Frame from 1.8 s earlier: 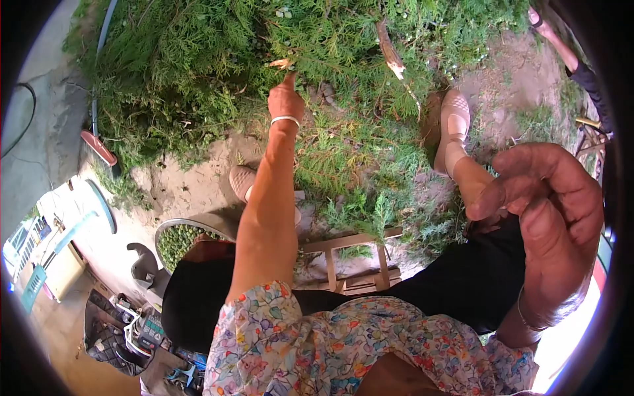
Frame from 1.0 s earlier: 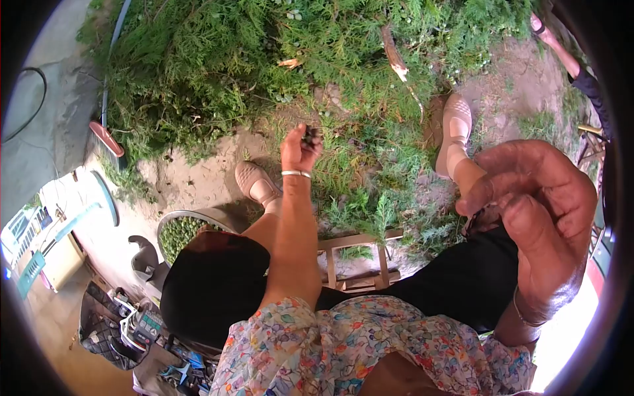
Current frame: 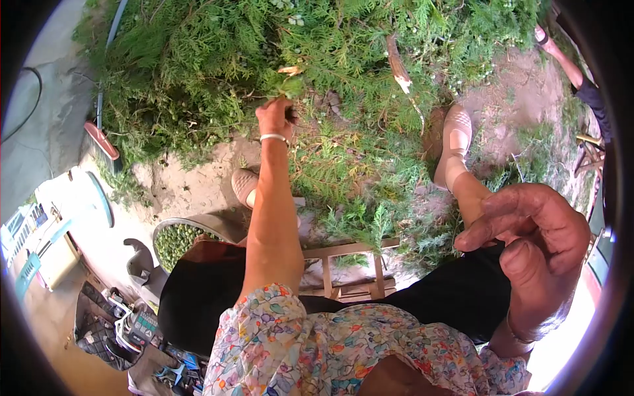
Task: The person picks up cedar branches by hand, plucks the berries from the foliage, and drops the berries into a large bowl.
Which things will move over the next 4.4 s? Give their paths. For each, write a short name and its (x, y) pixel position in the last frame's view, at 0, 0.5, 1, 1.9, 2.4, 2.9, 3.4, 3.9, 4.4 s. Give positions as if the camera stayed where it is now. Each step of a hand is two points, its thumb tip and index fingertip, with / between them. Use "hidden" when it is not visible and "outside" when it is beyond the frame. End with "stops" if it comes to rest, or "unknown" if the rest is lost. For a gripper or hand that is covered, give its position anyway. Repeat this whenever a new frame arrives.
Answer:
handful of green cedar berries: (289, 115) (313, 142) hidden hidden hidden hidden hidden hidden hidden
left hand: (286, 101)/(289, 104) (311, 124)/(314, 126) (317, 114)/(317, 111) (270, 75)/(269, 80) (285, 111)/(286, 113) (253, 39)/(236, 35) outside/(306, 6) (250, 20)/(235, 5) (266, 1)/(259, 3)
right hand: (521, 252)/(494, 197) (508, 258)/(488, 201) (510, 254)/(493, 193) (499, 228)/(479, 198) (506, 267)/(503, 226) (484, 267)/(491, 230) (488, 257)/(499, 216) (483, 277)/(492, 243) (492, 254)/(498, 211)

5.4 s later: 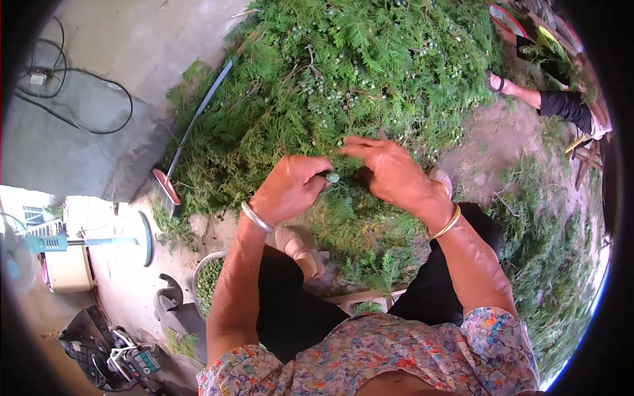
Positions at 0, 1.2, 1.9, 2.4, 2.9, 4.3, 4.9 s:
cedar sprig: (337, 193) (352, 93) (336, 114) (340, 118) (338, 127) (364, 104) (355, 112)
handful of green cedar berries: (328, 177) (311, 159) (318, 155) (314, 155) (318, 158) (339, 171) (270, 147)
left hand: (323, 179)/(327, 172) (309, 124)/(321, 128) (317, 114)/(331, 122) (319, 120)/(322, 131) (321, 125)/(323, 129) (353, 143)/(351, 146) (266, 123)/(271, 118)
right hand: (369, 172)/(350, 153) (412, 124)/(406, 127) (363, 170)/(366, 167) (376, 154)/(380, 150) (374, 158)/(378, 155) (395, 135)/(398, 147) (384, 144)/(393, 149)

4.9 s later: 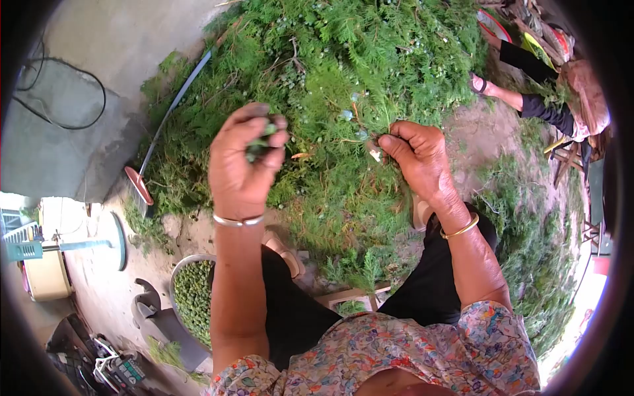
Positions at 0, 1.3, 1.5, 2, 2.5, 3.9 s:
cedar sprig: (353, 107) (352, 140) (355, 146) (338, 132) (360, 122) (351, 140)
left hand: (256, 115)/(262, 109) (162, 302)/(170, 305) (182, 321)/(184, 320) (170, 303)/(170, 301) (347, 148)/(338, 133) (269, 126)/(271, 123)
right hand: (382, 142)/(391, 148) (375, 145)/(376, 142) (375, 146)/(376, 142) (378, 164)/(378, 166) (386, 162)/(391, 163) (400, 157)/(398, 173)

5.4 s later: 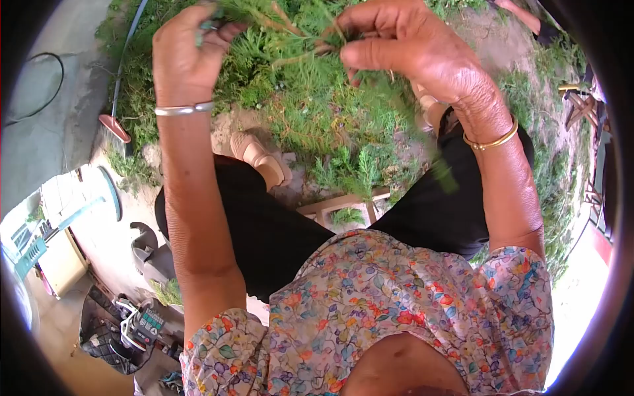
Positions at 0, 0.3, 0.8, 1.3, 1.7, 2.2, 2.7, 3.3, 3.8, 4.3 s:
cedar sprig: (322, 45) (331, 174) hidden hidden hidden hidden hidden hidden hidden hidden
cedar sprig: hidden hidden hidden hidden (311, 62) outside outside outside (275, 13) outside
handful of green cedar berries: (206, 30) (183, 49) (283, 86) (266, 75) (240, 59) (173, 25) (225, 37) (153, 40) hidden hidden
left hand: (211, 7)/(212, 3) (174, 23)/(190, 26) (289, 73)/(287, 76) (308, 105)/(306, 105) (289, 74)/(291, 73) outside outside (142, 7)/(153, 3) (212, 9)/(220, 3) (270, 2)/(273, 11)
right hand: (336, 49)/(337, 57) (380, 164)/(365, 147) (401, 58)/(398, 44) (405, 53)/(402, 27) (373, 40)/(375, 35) (331, 4)/(330, 4) outside (343, 17)/(350, 27) (337, 26)/(341, 35) (332, 15)/(339, 28)

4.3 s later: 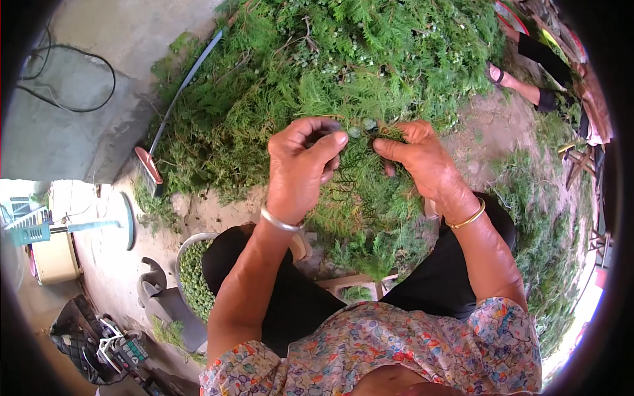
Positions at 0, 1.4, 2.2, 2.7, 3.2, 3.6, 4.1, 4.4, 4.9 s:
cedar sprig: (355, 127) (362, 160) (362, 137) (352, 264) hidden hidden hidden hidden hidden
long cedar branch: hidden hidden hidden hidden hidden hidden hidden (311, 173) (340, 122)
handful of green cedar berries: hidden (339, 136) (258, 130) (153, 176) hidden hidden hidden hidden hidden
left hand: (342, 133)/(341, 137) (341, 140)/(337, 136) (248, 108)/(259, 109) (140, 161)/(149, 159) (190, 294)/(184, 288) (188, 239)/(185, 228) (305, 161)/(302, 154) (307, 171)/(302, 166) (308, 95)/(311, 96)
right hand: (376, 141)/(379, 151) (371, 163)/(373, 164) (396, 127)/(393, 133) (367, 226)/(369, 206) (367, 205)/(367, 186) (377, 192)/(381, 174) (374, 204)/(380, 188) (377, 201)/(381, 186) (375, 153)/(381, 133)

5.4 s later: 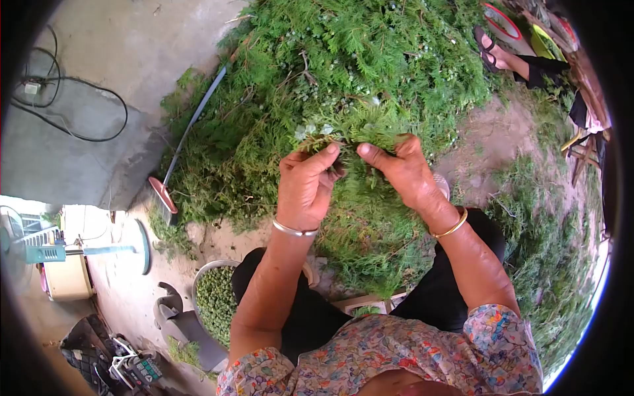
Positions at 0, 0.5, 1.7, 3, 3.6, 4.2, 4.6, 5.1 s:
long cedar branch: (355, 134) (345, 159) (356, 186) (345, 176) (373, 186) (378, 184) (369, 158) (348, 193)
handful of green cedar berries: hidden hidden (298, 186) hidden (290, 187) (324, 217) (337, 210) hidden
left hand: (331, 147)/(326, 138) (322, 181)/(318, 143) (300, 161)/(309, 161) (304, 161)/(310, 164) (294, 160)/(297, 164) (343, 198)/(338, 203) (356, 193)/(352, 192) (371, 206)/(367, 195)
right hand: (361, 152)/(369, 156) (362, 166)/(372, 152) (374, 195)/(385, 173) (356, 169)/(363, 170) (415, 106)/(404, 116) (436, 101)/(424, 103) (412, 102)/(386, 109) (356, 177)/(363, 188)

